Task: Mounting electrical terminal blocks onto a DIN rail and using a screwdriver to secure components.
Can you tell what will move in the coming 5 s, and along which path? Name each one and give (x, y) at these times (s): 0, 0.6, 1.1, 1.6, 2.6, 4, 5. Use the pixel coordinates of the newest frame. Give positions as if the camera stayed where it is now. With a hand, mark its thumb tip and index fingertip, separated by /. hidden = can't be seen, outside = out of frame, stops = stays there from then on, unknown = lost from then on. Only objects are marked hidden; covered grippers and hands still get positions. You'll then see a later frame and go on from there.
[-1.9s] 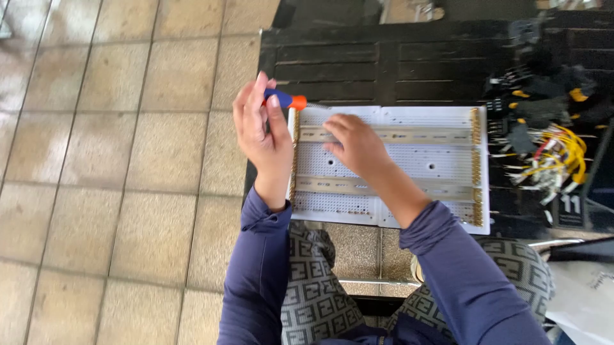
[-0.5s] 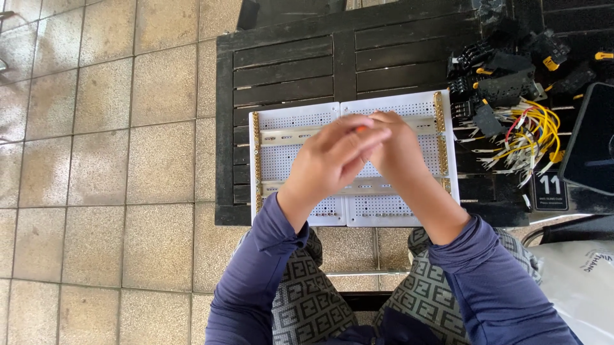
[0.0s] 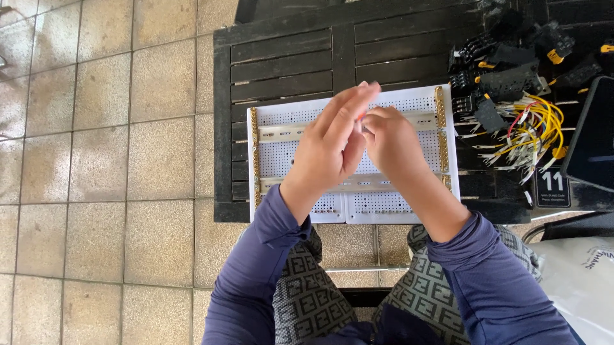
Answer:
blue and orange screwdriver: (362, 117) (357, 115) (361, 121) (365, 128) (353, 116) (347, 114) (356, 119)
left hand: (357, 121)/(379, 90) (374, 124)/(386, 103) (364, 128)/(387, 101) (374, 132)/(377, 97) (365, 111)/(365, 81) (345, 108)/(327, 68) (357, 120)/(360, 76)
right hand: (369, 128)/(365, 128) (366, 126)/(364, 119) (368, 126)/(366, 108) (361, 124)/(353, 120) (359, 130)/(357, 123) (346, 120)/(349, 116) (399, 113)/(402, 104)

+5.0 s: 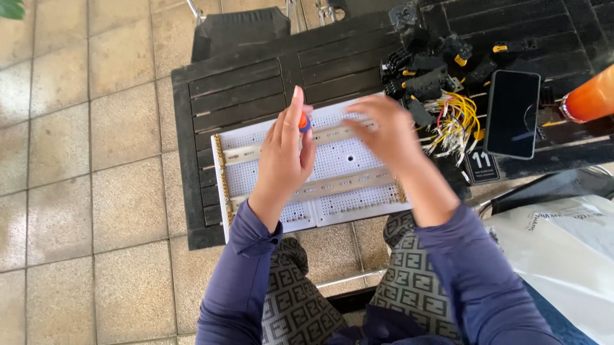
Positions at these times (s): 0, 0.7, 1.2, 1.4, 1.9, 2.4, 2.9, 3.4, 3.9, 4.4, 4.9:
blue and orange screwdriver: (305, 127) (323, 199) (339, 205) hidden hidden hidden hidden hidden hidden hidden hidden
left hand: (307, 130)/(300, 91) (323, 196)/(307, 168) (343, 208)/(341, 187) (353, 223)/(367, 213) (369, 240)/(389, 229) (367, 220)/(344, 207) (377, 220)/(368, 173) (385, 229)/(380, 191) (383, 217)/(353, 207) (377, 221)/(370, 201) (363, 219)/(376, 183)
right hand: (344, 120)/(345, 112) (352, 214)/(352, 203) (349, 212)/(351, 209) (358, 206)/(363, 212) (360, 193)/(366, 198) (346, 208)/(355, 209) (348, 213)/(348, 205) (348, 210)/(347, 198) (351, 208)/(355, 196) (343, 202)/(341, 185) (346, 200)/(343, 191)

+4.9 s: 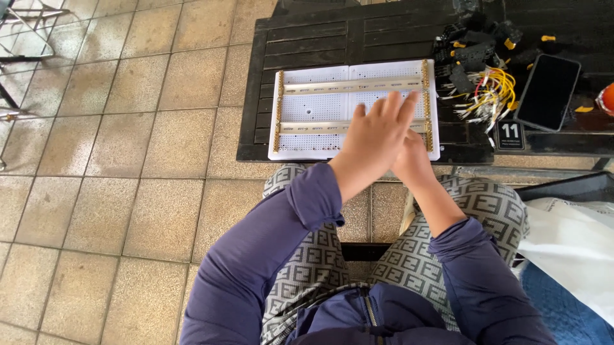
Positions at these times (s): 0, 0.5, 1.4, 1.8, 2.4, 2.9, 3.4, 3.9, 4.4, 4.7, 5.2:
left hand: (392, 131)/(410, 97) (388, 132)/(405, 97) (393, 136)/(414, 89) (398, 139)/(421, 96) (395, 131)/(407, 110) (386, 149)/(387, 126) (403, 134)/(393, 126) (390, 138)/(403, 94) (396, 138)/(417, 96) (403, 146)/(420, 117) (387, 139)/(403, 105)
right hand: (376, 146)/(375, 137) (376, 148)/(374, 135) (374, 152)/(375, 146) (378, 147)/(382, 141) (382, 147)/(381, 147) (377, 148)/(383, 148) (383, 144)/(386, 133) (372, 154)/(370, 137) (379, 147)/(377, 138) (378, 146)/(381, 138) (376, 147)/(380, 143)

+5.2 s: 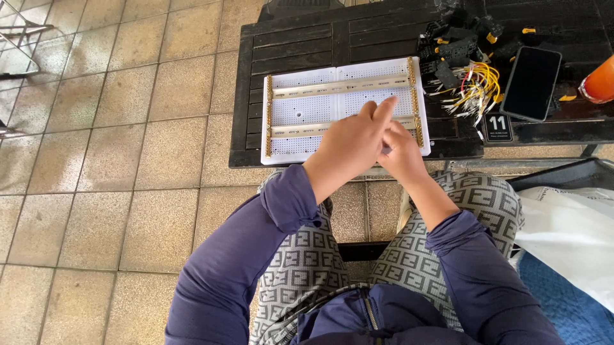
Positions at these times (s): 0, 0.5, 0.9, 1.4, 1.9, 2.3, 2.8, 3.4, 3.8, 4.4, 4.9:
blue and orange screwdriver: hidden (367, 126) (352, 100) (338, 96) (338, 39) (355, 55) (356, 59) (357, 60) (357, 60) (354, 56) (362, 52)
small silver screw: hidden hidden hidden (385, 106) (388, 55) (386, 63) (382, 71) (379, 75) (379, 76) stops
left hand: (380, 138)/(393, 103) (379, 120)/(359, 115) (336, 103)/(335, 104) (321, 98)/(320, 95) (322, 51)/(323, 42) (333, 62)/(338, 56) (336, 65)/(338, 59) (338, 65)/(341, 59) (339, 65)/(341, 59) (334, 61)/(338, 53) (357, 52)/(351, 34)
right hand: (369, 146)/(373, 143) (367, 154)/(373, 143) (368, 148)/(371, 148) (389, 112)/(384, 111) (389, 59)/(389, 57) (389, 68)/(387, 63) (387, 73)/(381, 69) (384, 76)/(379, 74) (385, 76)/(380, 76) stops

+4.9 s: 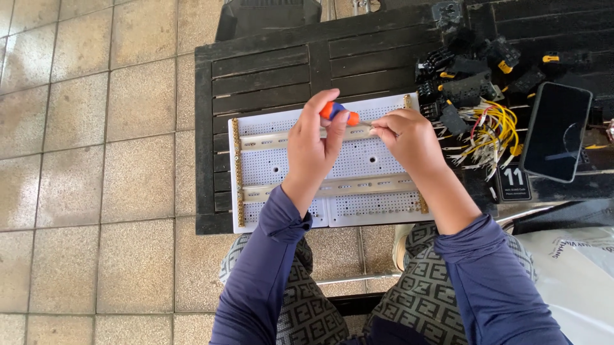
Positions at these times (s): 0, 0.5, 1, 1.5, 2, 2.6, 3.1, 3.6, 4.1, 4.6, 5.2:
blue and orange screwdriver: (350, 118) (360, 119) (378, 108) (365, 107) (339, 121) (330, 122) (328, 121) (343, 123) (332, 117) (326, 122) (333, 122)
small silver screw: (372, 127) (372, 127) (375, 126) (378, 124) (381, 122) (386, 115) (385, 114) (397, 113) (400, 104) (385, 124) (376, 126)
left hand: (344, 117)/(334, 95) (355, 119)/(348, 98) (390, 110)/(384, 87) (370, 111)/(373, 95) (315, 116)/(313, 103) (295, 124)/(294, 112) (294, 123)/(292, 112) (313, 130)/(313, 114) (303, 116)/(297, 109) (305, 115)/(285, 101) (321, 119)/(300, 100)
right hand: (375, 126)/(376, 125) (374, 127)/(376, 125) (374, 128)/(377, 128) (375, 129)/(376, 129) (385, 124)/(388, 106) (391, 116)/(400, 87) (390, 115)/(403, 85) (401, 113)/(411, 82) (395, 117)/(405, 80) (382, 130)/(383, 121) (381, 132)/(374, 125)

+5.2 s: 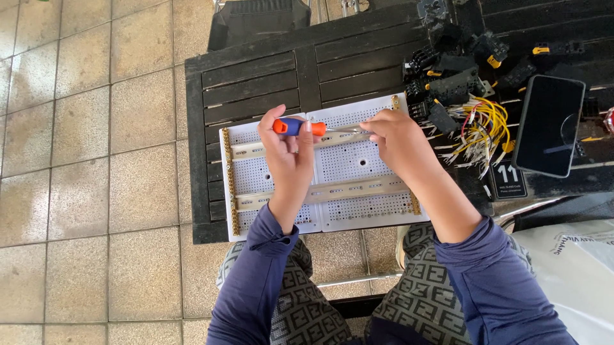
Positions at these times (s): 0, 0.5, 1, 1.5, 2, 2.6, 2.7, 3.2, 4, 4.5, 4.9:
blue and orange screwdriver: (319, 129) (337, 127) (359, 114) hidden hidden (372, 119) hidden hidden hidden hidden hidden
left hand: (307, 127)/(284, 110) (336, 128)/(321, 103) (358, 118)/(367, 86) (390, 95)/(368, 87) (373, 101)/(377, 82) (363, 125)/(405, 86) (397, 114)/(383, 58) (355, 110)/(405, 59) (372, 102)/(378, 84) (372, 106)/(396, 72) (363, 115)/(370, 105)

